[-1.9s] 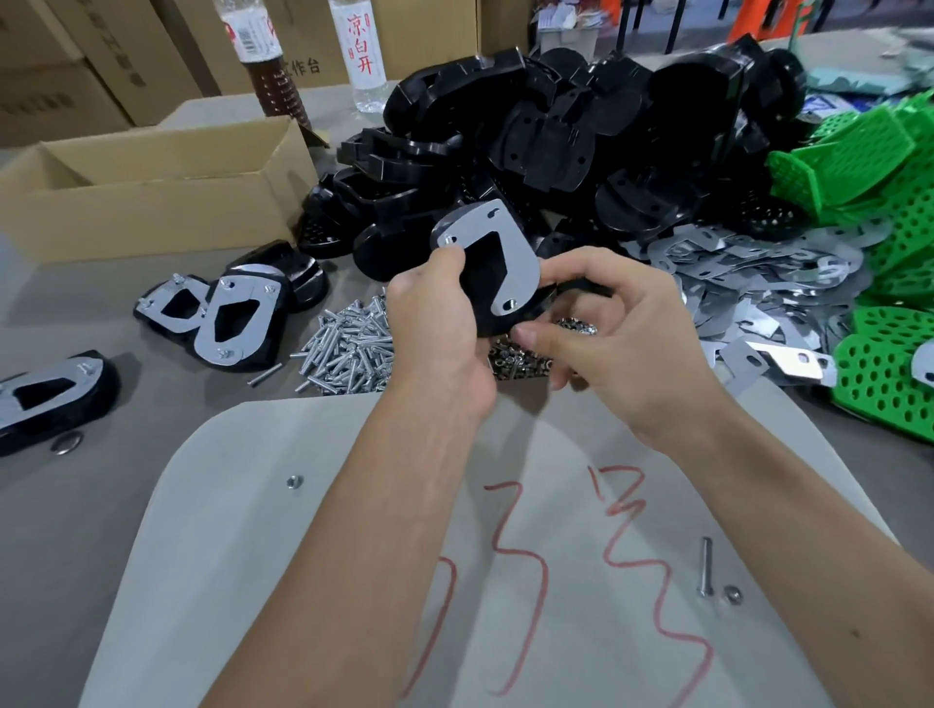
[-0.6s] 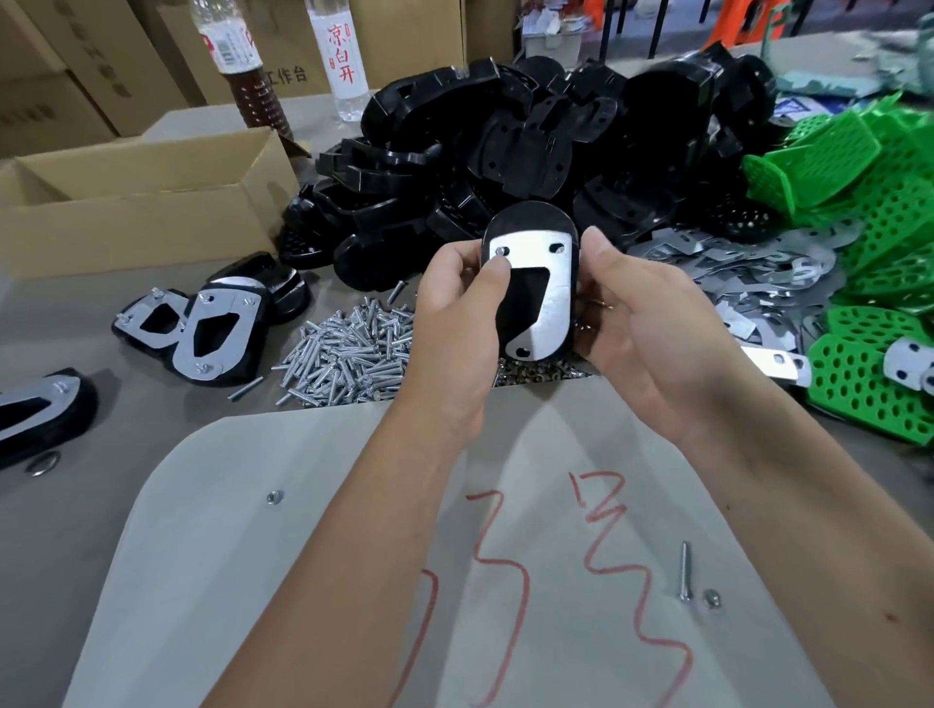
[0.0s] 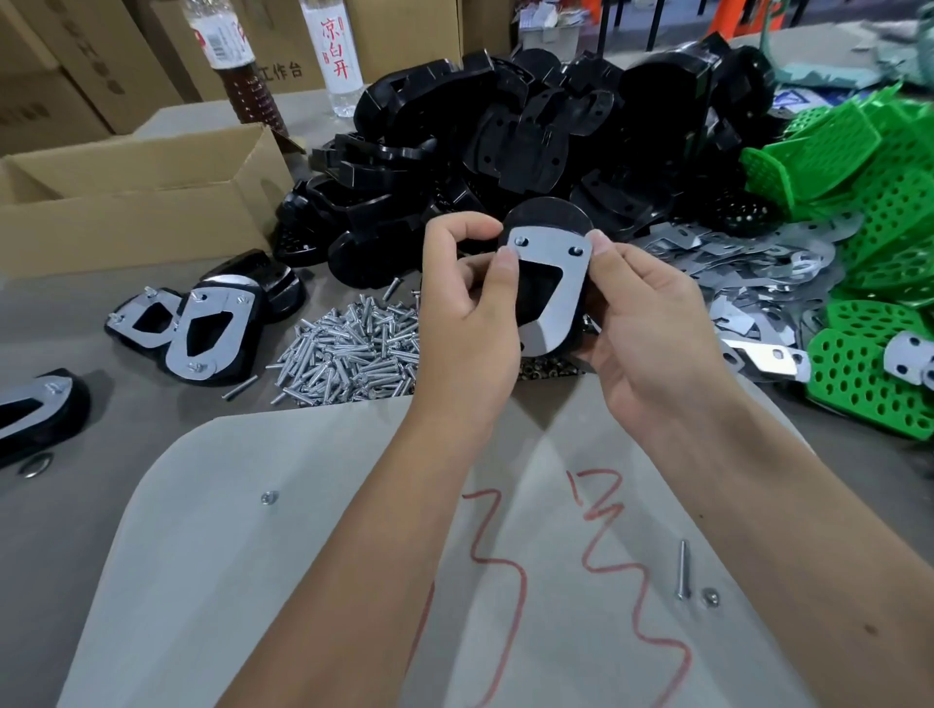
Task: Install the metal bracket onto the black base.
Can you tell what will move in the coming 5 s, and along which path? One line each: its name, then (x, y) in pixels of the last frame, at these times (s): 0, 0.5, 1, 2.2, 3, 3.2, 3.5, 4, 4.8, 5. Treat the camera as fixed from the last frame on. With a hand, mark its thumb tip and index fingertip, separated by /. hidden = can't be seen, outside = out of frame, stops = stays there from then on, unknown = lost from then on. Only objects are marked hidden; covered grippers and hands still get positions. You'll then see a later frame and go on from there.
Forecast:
black plastic base: (547, 279) (545, 280) (562, 269) (542, 258) (530, 278) (519, 281) (519, 283) (510, 293) (516, 293) (516, 303)
curved silver metal bracket: (569, 280) (561, 270) (555, 263) (557, 254) (545, 280) (540, 283) (544, 285) (523, 296) (535, 301) (533, 308)
left hand: (500, 250)/(498, 228) (555, 269)/(487, 240) (551, 279)/(527, 291) (560, 268)/(545, 293) (489, 248)/(492, 269) (470, 271)/(477, 252) (484, 263)/(491, 256) (485, 275)/(472, 263) (486, 263)/(481, 265) (482, 271)/(485, 266)
right hand: (585, 239)/(547, 265) (584, 244)/(559, 280) (602, 238)/(586, 266) (582, 249)/(551, 270) (556, 265)/(538, 275) (559, 269)/(538, 277) (560, 273)/(531, 275) (533, 285)/(528, 274) (537, 286)/(532, 267) (538, 289)/(534, 267)

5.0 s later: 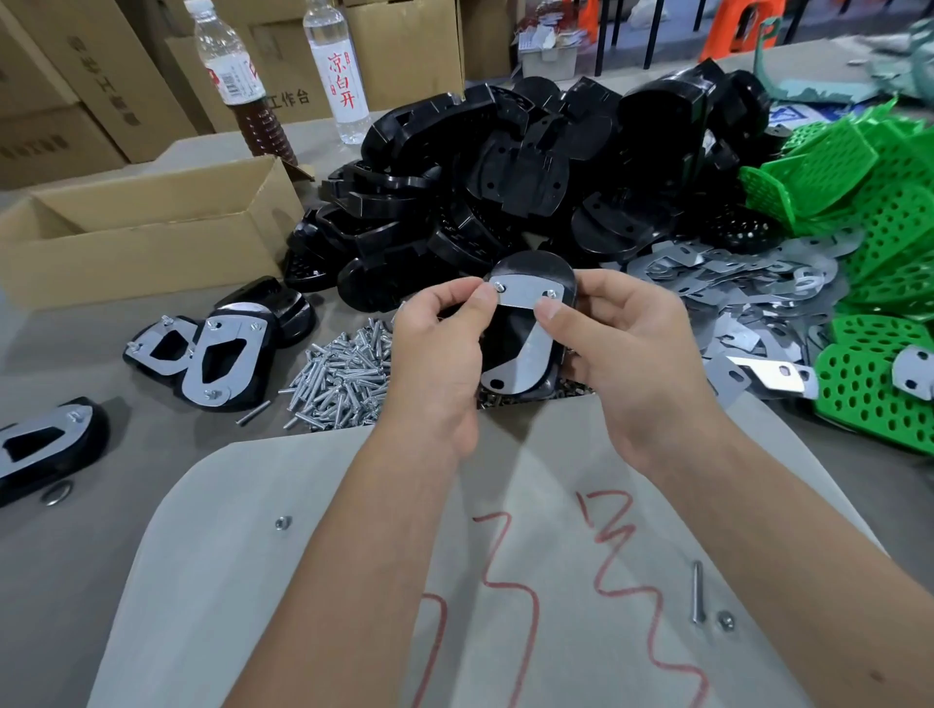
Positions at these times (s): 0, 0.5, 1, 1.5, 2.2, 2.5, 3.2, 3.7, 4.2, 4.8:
black plastic base: (522, 326) (562, 375) (571, 388) (558, 357) (517, 303) (522, 292) (534, 283) (530, 287) (542, 298) (532, 301)
curved silver metal bracket: (539, 330) (545, 334) (534, 365) (553, 322) (512, 271) (517, 259) (532, 252) (527, 257) (535, 264) (528, 271)
left hand: (488, 295)/(491, 289) (526, 339)/(537, 358) (544, 379)/(554, 366) (534, 358)/(542, 351) (500, 316)/(497, 306) (504, 306)/(501, 295) (512, 305)/(517, 287) (505, 301)/(511, 294) (513, 309)/(527, 303) (508, 307)/(517, 298)
right hand: (544, 312)/(538, 291) (547, 332)/(536, 313) (542, 346)/(546, 322) (562, 301)/(563, 289) (581, 305)/(557, 279) (587, 290)/(599, 214) (603, 288)/(575, 249) (597, 285)/(562, 269) (610, 264)/(582, 280) (597, 282)/(563, 284)

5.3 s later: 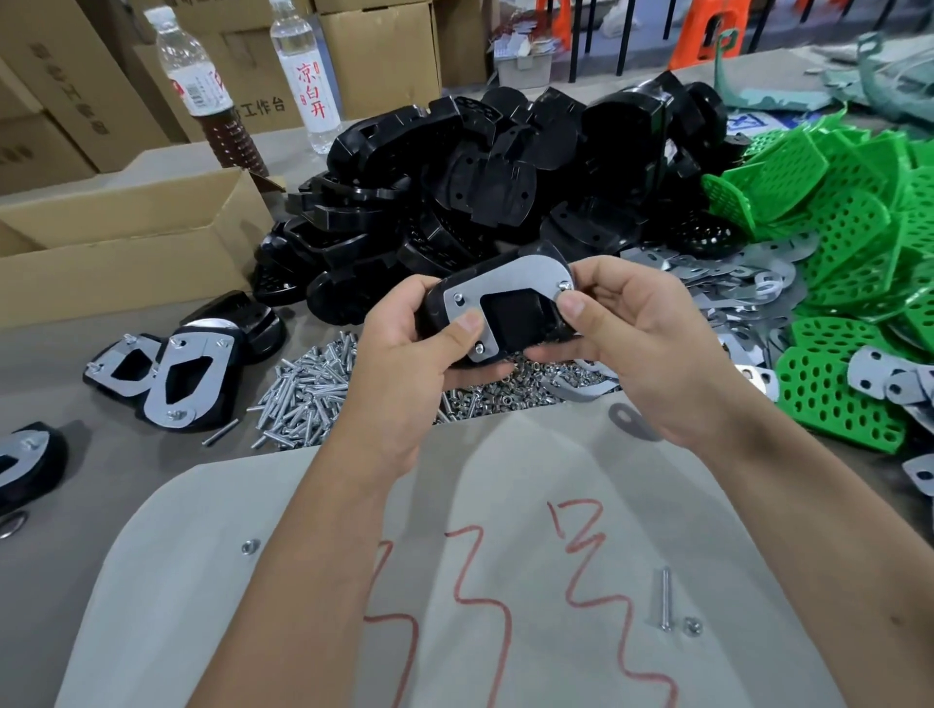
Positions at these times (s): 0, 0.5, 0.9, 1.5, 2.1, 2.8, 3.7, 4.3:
black plastic base: (499, 305) (516, 294) (509, 303) (509, 285) (505, 302) (505, 295) (534, 357) (527, 339)
curved silver metal bracket: (499, 279) (517, 283) (505, 320) (510, 263) (507, 272) (509, 261) (560, 349) (553, 336)
left hand: (474, 316)/(481, 306) (488, 315)/(490, 297) (489, 326)/(483, 285) (462, 312)/(452, 272) (466, 325)/(478, 323) (472, 306)/(483, 318) (508, 353)/(508, 326) (501, 324)/(472, 313)
right hand: (563, 299)/(541, 300) (547, 306)/(577, 287) (547, 329)/(570, 315) (532, 301)/(588, 294) (545, 300)/(566, 314) (547, 294)/(570, 319) (547, 307)/(506, 323) (550, 331)/(507, 312)

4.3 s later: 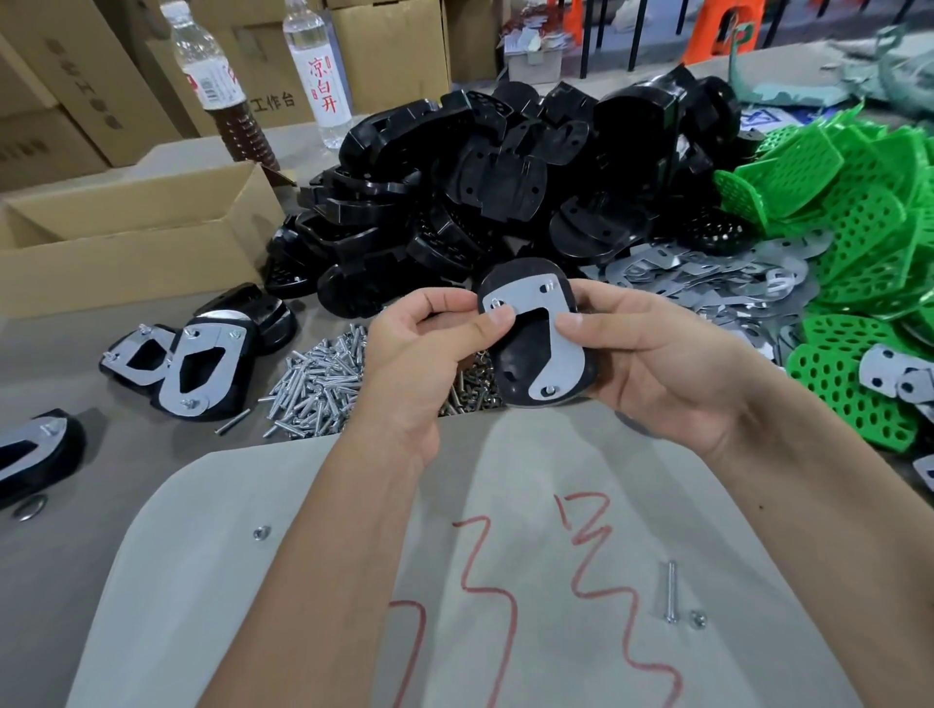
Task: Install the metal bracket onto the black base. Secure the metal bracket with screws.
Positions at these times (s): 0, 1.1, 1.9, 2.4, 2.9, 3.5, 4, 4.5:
black plastic base: (536, 333) (553, 305) (641, 266) (630, 270) (570, 296) (571, 291) (572, 295) (559, 298)
curved silver metal bracket: (562, 330) (577, 309) (667, 272) (655, 273) (593, 301) (596, 298) (595, 302) (582, 308)
curved silver metal bracket: hidden hidden hidden (476, 268) (414, 297) (515, 300) (530, 304) (520, 307)
left hand: (510, 318)/(481, 307) (524, 293)/(499, 283) (577, 374)/(565, 365) (427, 294)/(438, 275) (447, 326)/(455, 311) (528, 329)/(514, 325) (537, 330)/(526, 341) (526, 312)/(518, 355)
right hand: (559, 325)/(517, 306) (566, 296)/(525, 280) (652, 267)/(632, 244) (639, 271)/(618, 249) (580, 294)/(561, 275) (583, 290)/(568, 273) (580, 292)/(569, 272) (571, 297)/(563, 278)

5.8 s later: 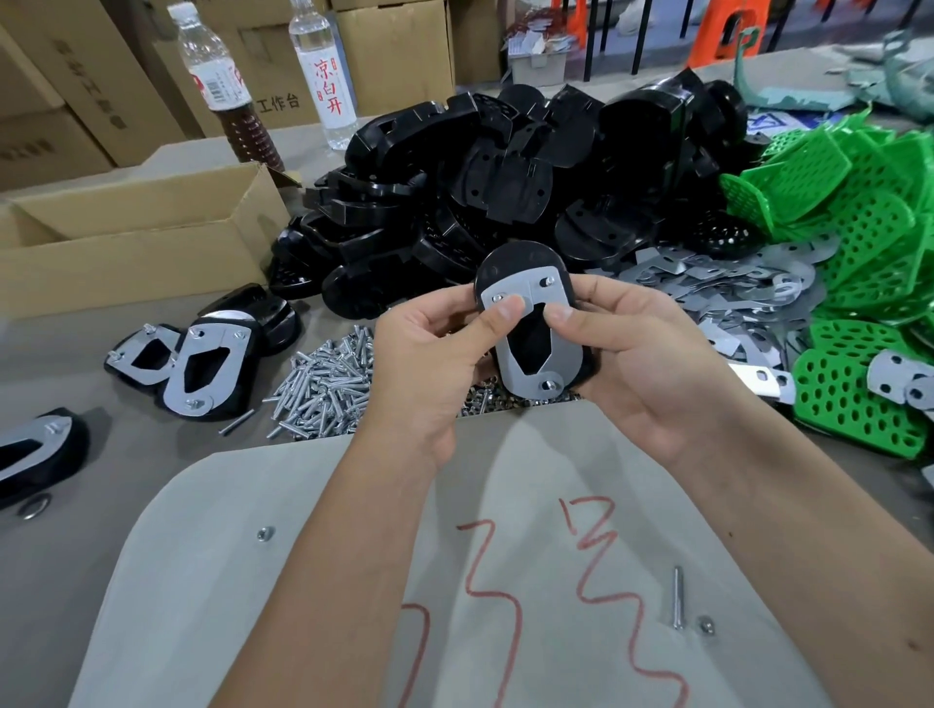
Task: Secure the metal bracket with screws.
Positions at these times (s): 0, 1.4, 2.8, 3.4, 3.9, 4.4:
black plastic base: (533, 321) (481, 317) (520, 342) stops
curved silver metal bracket: (562, 328) (507, 304) (548, 341) (557, 347) (557, 353) (551, 342)
curved silver metal bracket: (504, 343) (461, 335) (493, 365) (501, 371) (499, 371) (492, 364)
small steel nut: hidden hidden (565, 291) (545, 294) (542, 302) (538, 292)
left hand: (512, 310)/(513, 297) (464, 299)/(454, 310) (515, 319)/(479, 338) (522, 323)/(492, 334) (525, 320)/(496, 330) (519, 314)/(498, 315)
right hand: (553, 316)/(525, 295) (562, 305)/(557, 316) (565, 304)/(564, 289) (546, 308)/(547, 293) (536, 314)/(545, 294) (547, 301)/(536, 280)

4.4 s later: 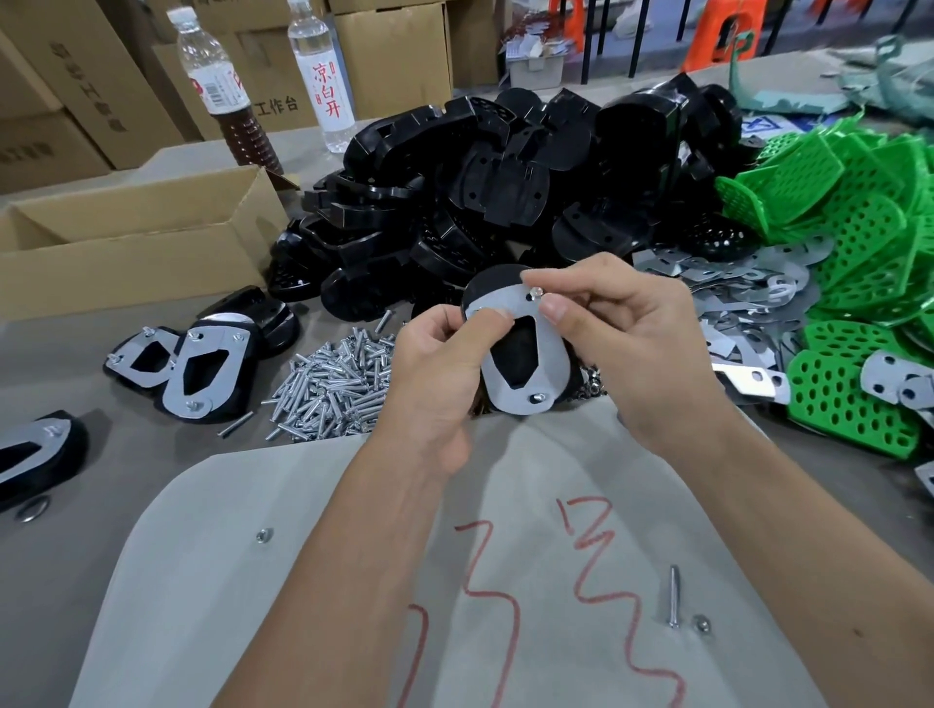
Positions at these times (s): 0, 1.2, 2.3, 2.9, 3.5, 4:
curved silver metal bracket: (549, 343) (543, 343) (521, 316) (534, 312) (532, 310) (551, 328)
curved silver metal bracket: (490, 365) (489, 366) (508, 387) (525, 385) (521, 383) (514, 365)
left hand: (516, 315)/(496, 317) (509, 317)/(479, 333) (524, 314)/(485, 334) (535, 316)/(506, 334) (528, 315)/(502, 327) (521, 301)/(498, 310)
right hand: (545, 303)/(533, 282) (532, 314)/(542, 280) (539, 288)/(564, 327) (559, 274)/(587, 334) (550, 282)/(572, 310) (573, 244)/(581, 332)

